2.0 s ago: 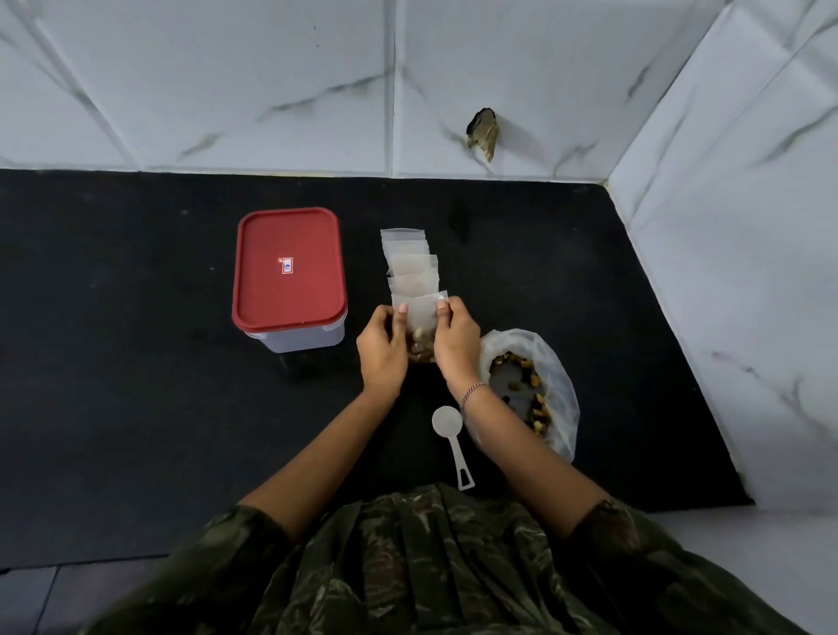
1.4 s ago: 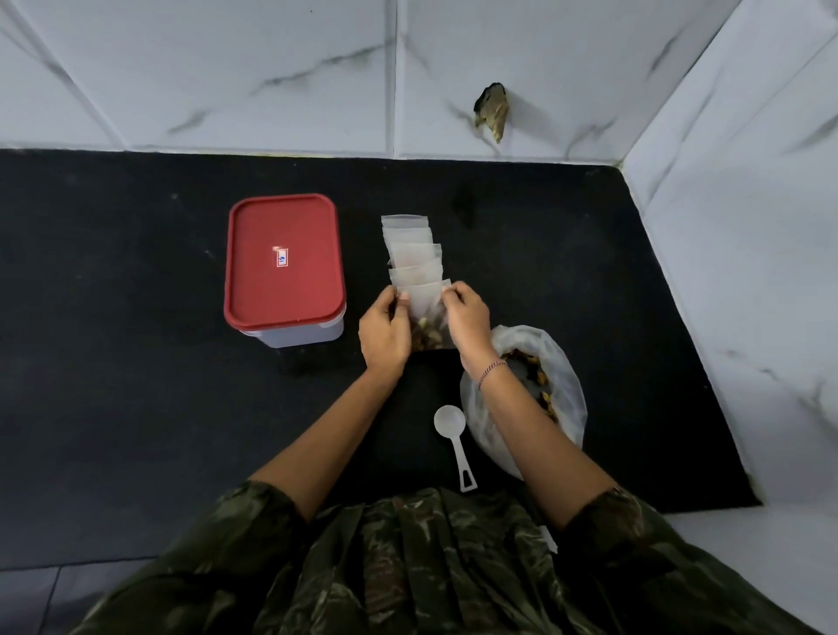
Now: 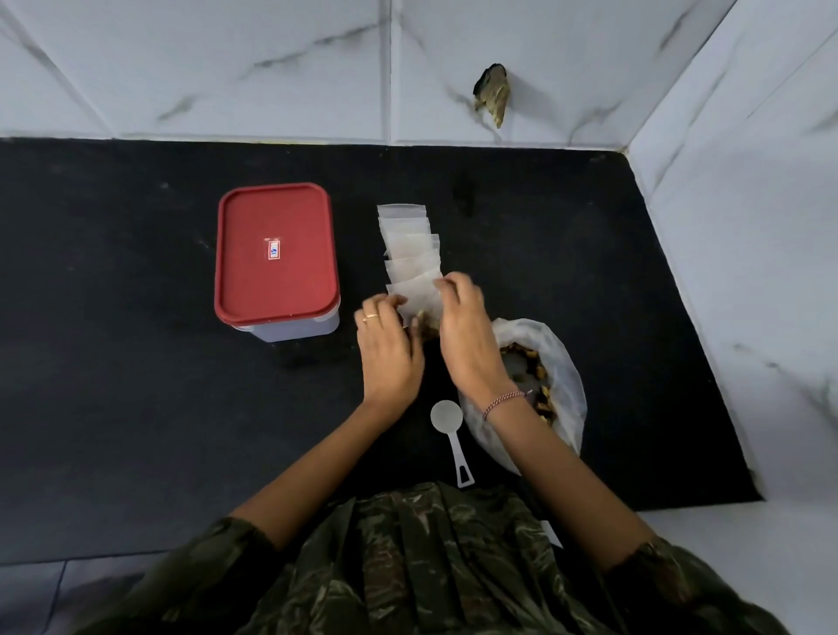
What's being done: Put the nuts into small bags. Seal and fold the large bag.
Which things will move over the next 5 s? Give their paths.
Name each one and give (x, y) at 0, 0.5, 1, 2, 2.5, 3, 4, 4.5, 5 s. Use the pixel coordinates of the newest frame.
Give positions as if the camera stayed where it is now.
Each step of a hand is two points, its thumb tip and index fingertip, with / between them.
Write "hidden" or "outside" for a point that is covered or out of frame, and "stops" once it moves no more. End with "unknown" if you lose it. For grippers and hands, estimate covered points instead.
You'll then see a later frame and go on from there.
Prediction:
small zip bag of nuts: (419, 305) (422, 285) (418, 286) (425, 310) stops
large zip bag of nuts: (528, 390) (528, 390) (528, 390) (528, 409) (534, 402) (543, 391) (558, 366) (540, 369) (553, 371)
left hand: (408, 323)/(398, 302) (426, 333)/(407, 284) (419, 313)/(410, 279) (462, 366)/(458, 365) (473, 373)/(470, 389) (489, 359)/(502, 354) (526, 391)/(529, 371) (515, 395)/(480, 365) (516, 370)/(493, 350)
right hand: (443, 306)/(439, 274) (426, 319)/(427, 278) (428, 312)/(426, 275) (560, 374)/(567, 333) (573, 394)/(576, 387) (588, 368)/(574, 365) (578, 397)/(559, 378) (537, 400)/(569, 375) (563, 364)/(550, 360)

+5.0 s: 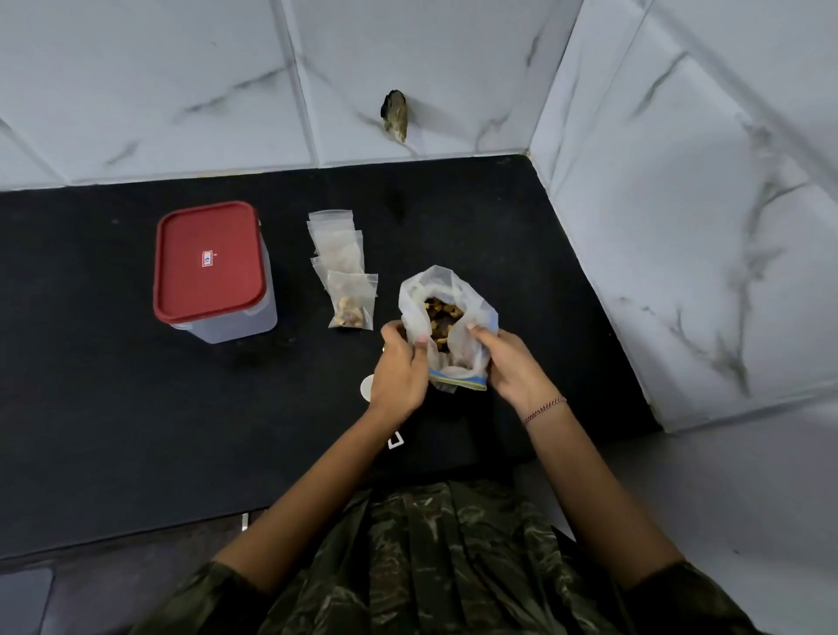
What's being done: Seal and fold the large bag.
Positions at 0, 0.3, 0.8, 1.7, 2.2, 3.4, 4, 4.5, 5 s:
large zip bag of nuts: (446, 327) (444, 334) (438, 343) (433, 337) (436, 335) (445, 332) (438, 331) (426, 318) (431, 320)
left hand: (422, 334)/(404, 321) (433, 345)/(409, 316) (393, 299)/(406, 303) (406, 267)/(412, 251) (422, 253)/(427, 255) (411, 262)/(410, 244) (422, 363)/(405, 357) (401, 339)/(405, 335) (417, 332)/(397, 298)
right hand: (465, 326)/(459, 327) (465, 338)/(472, 316) (452, 284)/(453, 301) (431, 258)/(438, 251) (435, 266)/(438, 258) (428, 254)/(430, 240) (483, 353)/(468, 363) (465, 340)/(445, 338) (446, 355)/(465, 334)

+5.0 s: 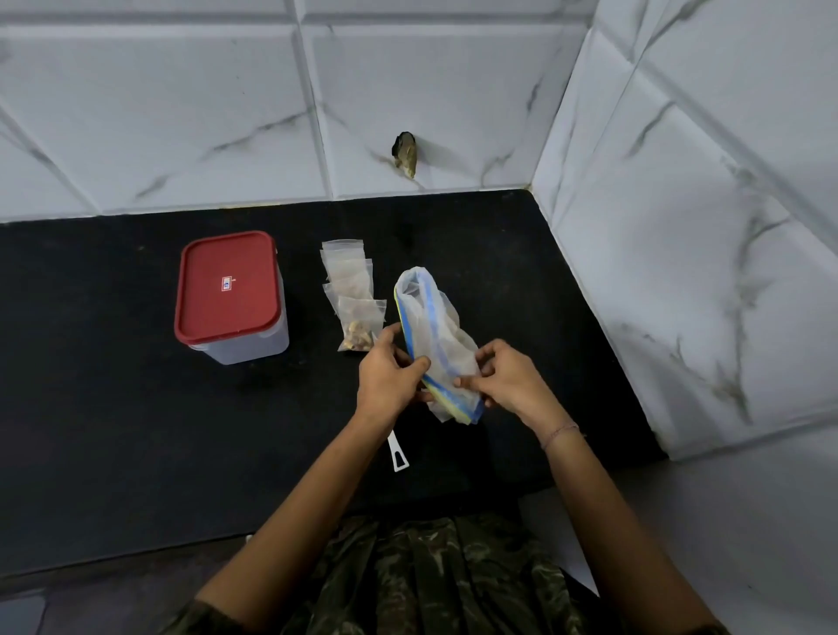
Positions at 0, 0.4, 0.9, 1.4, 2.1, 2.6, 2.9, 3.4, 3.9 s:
large zip bag of nuts: (437, 344) (443, 352) (449, 353) (452, 350) (450, 349) (440, 332) (439, 321) (446, 313) (429, 316)
left hand: (424, 356)/(405, 323) (426, 340)/(414, 329) (415, 297)/(408, 296) (410, 280)/(406, 267) (426, 263)/(423, 253) (398, 229)/(419, 230) (387, 218)/(403, 215) (377, 211)/(376, 212) (498, 275)/(486, 276)
right hand: (452, 379)/(470, 358) (461, 336)/(459, 334) (442, 308)/(436, 315) (446, 262)/(451, 292) (422, 261)/(424, 245) (457, 384)/(479, 376) (475, 396)/(484, 390) (533, 303)/(529, 296) (524, 276)/(526, 272)

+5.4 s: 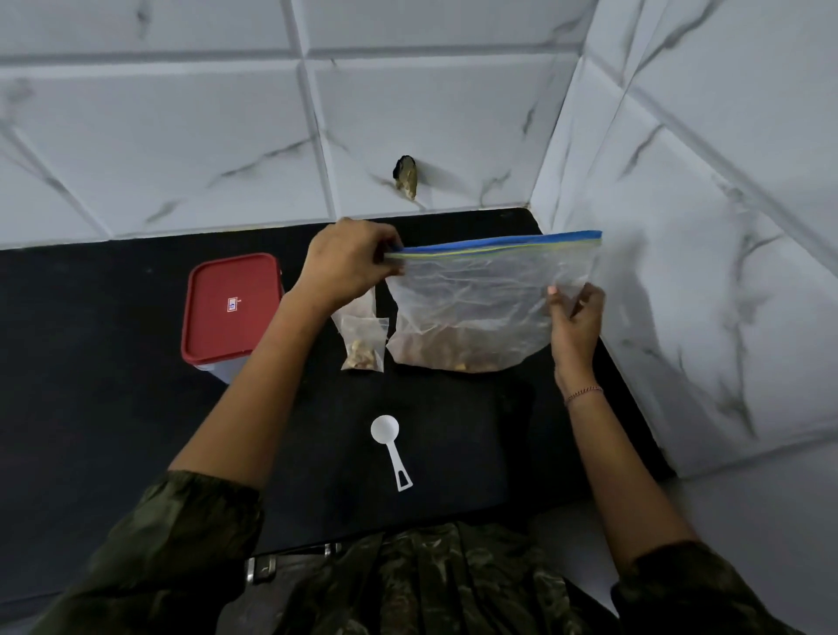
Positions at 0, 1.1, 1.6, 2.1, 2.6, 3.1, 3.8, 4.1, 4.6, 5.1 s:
large zip bag of nuts: (478, 304) (476, 312) (465, 306) (465, 322) (454, 352) (465, 368) (461, 382) stops
left hand: (402, 264)/(398, 246) (402, 364)/(401, 363) (407, 281)/(402, 275) (373, 264)/(384, 281) (383, 292)/(379, 300) (435, 337)/(429, 345) (444, 359)/(432, 357) (441, 368)/(430, 365) (443, 354)/(435, 356) (442, 364)/(445, 348)
right hand: (550, 285)/(565, 286) (378, 257)/(392, 251) (530, 246)/(604, 190) (568, 280)/(591, 262) (459, 366)/(455, 311) (460, 351)/(469, 351) (466, 384)/(467, 379) (458, 373)/(471, 366) (472, 360)/(480, 372) (447, 371)/(458, 362)

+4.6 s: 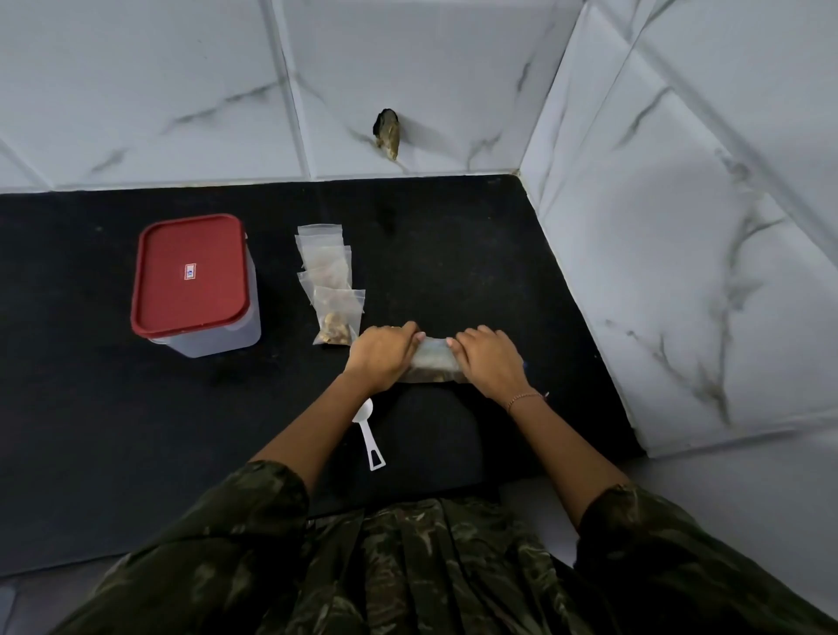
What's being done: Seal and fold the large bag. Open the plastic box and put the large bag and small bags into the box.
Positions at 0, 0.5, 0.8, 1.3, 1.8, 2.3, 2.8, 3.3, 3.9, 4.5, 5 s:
large zip bag of nuts: (436, 361) (433, 358) (449, 330) (427, 334) (431, 329) (413, 344) stops
red box lid: (191, 275) (191, 275) (191, 275) (191, 275) (191, 275) (189, 273) (221, 319) (247, 370) (264, 378) stops
clear plastic box: (213, 338) (213, 338) (213, 338) (213, 338) (213, 338) (216, 335) (240, 385) (266, 443) (229, 460) (224, 459) (232, 450)
left hand: (421, 330)/(413, 332) (420, 341)/(423, 324) (440, 334)/(443, 303) (436, 341)/(433, 302) (312, 273)/(319, 242) (151, 298)/(129, 278) (162, 350)/(153, 317) (192, 405)/(179, 371) (197, 427)/(207, 403) (200, 431)/(209, 401) (202, 437)/(216, 401)
right hand: (451, 337)/(459, 349) (425, 348)/(437, 338) (453, 317)/(459, 324) (435, 332)/(446, 306) (386, 289)/(388, 267) (237, 293)/(246, 267) (266, 345)/(275, 312) (297, 398)/(311, 355) (216, 452)/(235, 395) (207, 450)/(228, 392) (200, 442)/(229, 392)

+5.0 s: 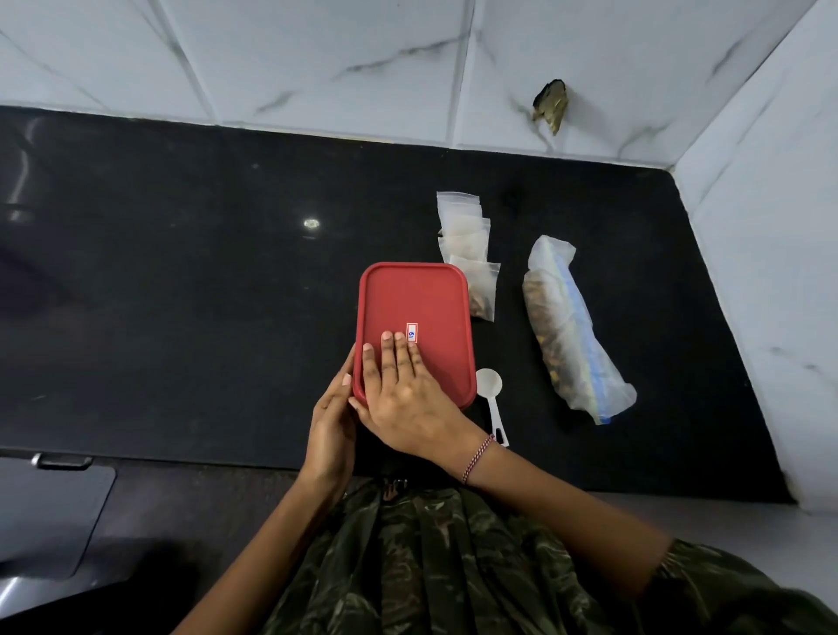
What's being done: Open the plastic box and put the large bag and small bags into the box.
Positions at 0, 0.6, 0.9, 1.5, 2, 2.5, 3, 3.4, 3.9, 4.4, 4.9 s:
red box lid: (415, 334) (416, 320) (416, 306) (443, 216) (402, 182) (368, 224) (364, 240) (370, 244) stops
clear plastic box: (370, 397) (382, 388) (398, 377) (416, 343) stops
left hand: (354, 378)/(367, 347) (359, 367)/(369, 343) (368, 376)/(368, 342) (369, 381)/(368, 345) (361, 215)/(355, 215) (331, 235)/(311, 239) (329, 249)/(312, 253) (347, 195)/(343, 207) (489, 224)/(506, 204) (563, 295)/(588, 273) (552, 293)/(553, 288)
right hand: (355, 383)/(379, 340) (369, 339)/(382, 339) (374, 318)/(381, 325) (416, 125)/(434, 148) (452, 104)/(451, 153) (404, 212)/(420, 213) (411, 229)/(418, 232) (410, 189)/(419, 190) (514, 221)/(513, 225) (587, 285)/(591, 281) (576, 336)/(582, 326)

